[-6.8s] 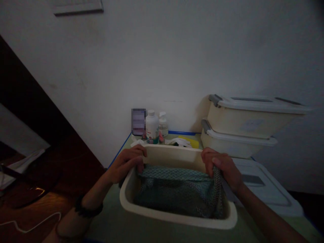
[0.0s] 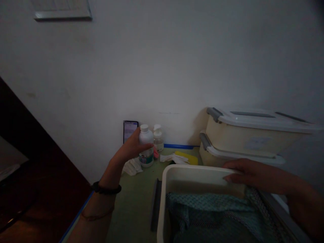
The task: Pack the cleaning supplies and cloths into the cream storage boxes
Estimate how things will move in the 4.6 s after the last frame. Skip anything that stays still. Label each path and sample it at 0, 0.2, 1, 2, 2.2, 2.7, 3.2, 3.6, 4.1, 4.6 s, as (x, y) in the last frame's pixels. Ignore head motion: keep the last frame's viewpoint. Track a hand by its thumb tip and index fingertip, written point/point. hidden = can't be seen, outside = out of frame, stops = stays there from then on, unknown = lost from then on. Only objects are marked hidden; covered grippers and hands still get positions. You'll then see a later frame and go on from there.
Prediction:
open cream storage box: (218, 209) (217, 210) (216, 214) (216, 202) (218, 203) (228, 199) (230, 203) (232, 207) (211, 219) (183, 224)
teal cloth with checked trim: (220, 218) (220, 218) (223, 179) (192, 224) stops
left hand: (153, 144)/(148, 131) (152, 145)/(148, 131) (153, 145)/(148, 131) (151, 149)/(147, 131) (150, 149)/(146, 130) (152, 147)/(145, 133) (152, 146)/(145, 132) (154, 148)/(148, 133) (157, 151)/(151, 134) (154, 152)/(151, 134)

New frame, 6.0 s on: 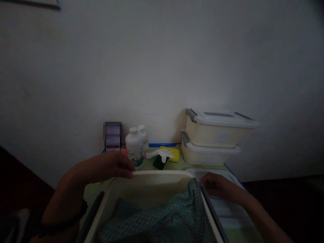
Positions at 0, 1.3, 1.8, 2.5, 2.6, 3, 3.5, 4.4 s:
open cream storage box: (154, 211) (161, 203) (163, 205) (161, 207) (161, 207) (162, 207) (152, 209) (152, 209)
yellow and green sponge: (160, 162) (160, 162) (160, 162) (160, 162) (160, 162) (160, 162) (160, 162) (161, 155)
white rubber glove: (161, 155) (161, 155) (161, 155) (161, 155) (161, 155) (161, 155) (161, 155) (157, 148)
left hand: (134, 177)/(135, 180) (139, 180)/(135, 181) (140, 181)/(136, 181) (140, 181)/(135, 181) (140, 181)/(135, 182) (140, 182)/(135, 181) (140, 174)/(140, 171) (133, 162)/(128, 170)
right hand: (205, 192)/(203, 188) (180, 181)/(177, 179) (182, 182)/(179, 181) (181, 182)/(178, 180) (181, 182)/(178, 180) (181, 182)/(179, 180) (174, 159)/(172, 160) (170, 156)/(162, 150)

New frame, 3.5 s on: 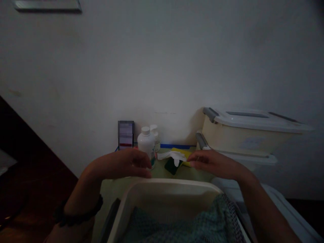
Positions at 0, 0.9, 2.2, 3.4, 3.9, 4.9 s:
yellow and green sponge: (173, 165) (173, 157) (181, 166) (186, 162) (184, 177) (169, 154)
yellow and green sponge: (185, 155) (185, 158) (189, 164) (189, 183) stops
white rubber glove: (173, 156) (169, 149) (179, 156) (185, 145) (182, 165) (184, 157)
left hand: (151, 177)/(151, 173) (144, 163)/(140, 171) (139, 156)/(138, 155) (137, 159)/(136, 159) (137, 158)/(135, 161) unknown
right hand: (189, 164)/(186, 165) (184, 160)/(175, 152) (185, 154)/(184, 151) (188, 145)/(185, 144) (184, 161)/(187, 164) (185, 148)/(184, 160)

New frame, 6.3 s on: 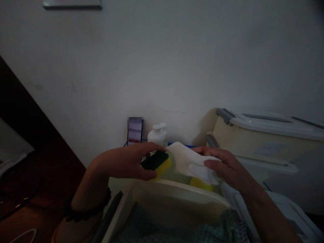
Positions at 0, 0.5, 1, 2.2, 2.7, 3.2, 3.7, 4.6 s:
yellow and green sponge: (156, 163) (170, 164) (181, 164) (169, 162) stops
yellow and green sponge: (201, 184) (201, 184) (201, 184) (201, 184) (201, 182) (195, 182) (192, 181) (190, 152)
white rubber glove: (191, 163) (198, 170) (185, 160) stops
left hand: (156, 176)/(165, 150) (165, 175)/(171, 157) (158, 174)/(159, 169) (144, 154)/(142, 156) (150, 152)/(145, 155) (155, 141)/(156, 123) (156, 141)/(157, 125) (167, 160)/(171, 138)
right hand: (202, 162)/(203, 169) (183, 177)/(176, 154) (187, 169)/(184, 158) (193, 180)/(185, 172) (206, 192)/(194, 177) (199, 189)/(195, 181) (198, 189)/(193, 182) (199, 162)/(195, 147)

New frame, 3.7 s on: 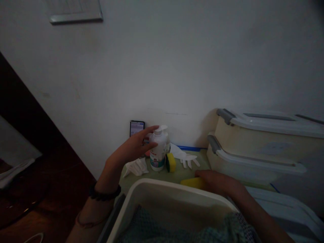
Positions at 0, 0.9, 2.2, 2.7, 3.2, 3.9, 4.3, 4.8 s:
teal cloth with checked trim: (188, 234) (188, 234) hidden outside outside outside (189, 234) (189, 234)
yellow and green sponge: (194, 183) (190, 153) (175, 231) (173, 237) (174, 219) (172, 216) (174, 217) (159, 215)
left hand: (157, 144)/(158, 128) (168, 162)/(172, 140) (152, 223)/(164, 236) outside (152, 229)/(164, 232) (159, 238)/(167, 218) (165, 234)/(155, 232) (159, 185)/(165, 171)
right hand: (202, 192)/(196, 184) (200, 164)/(196, 148) unknown

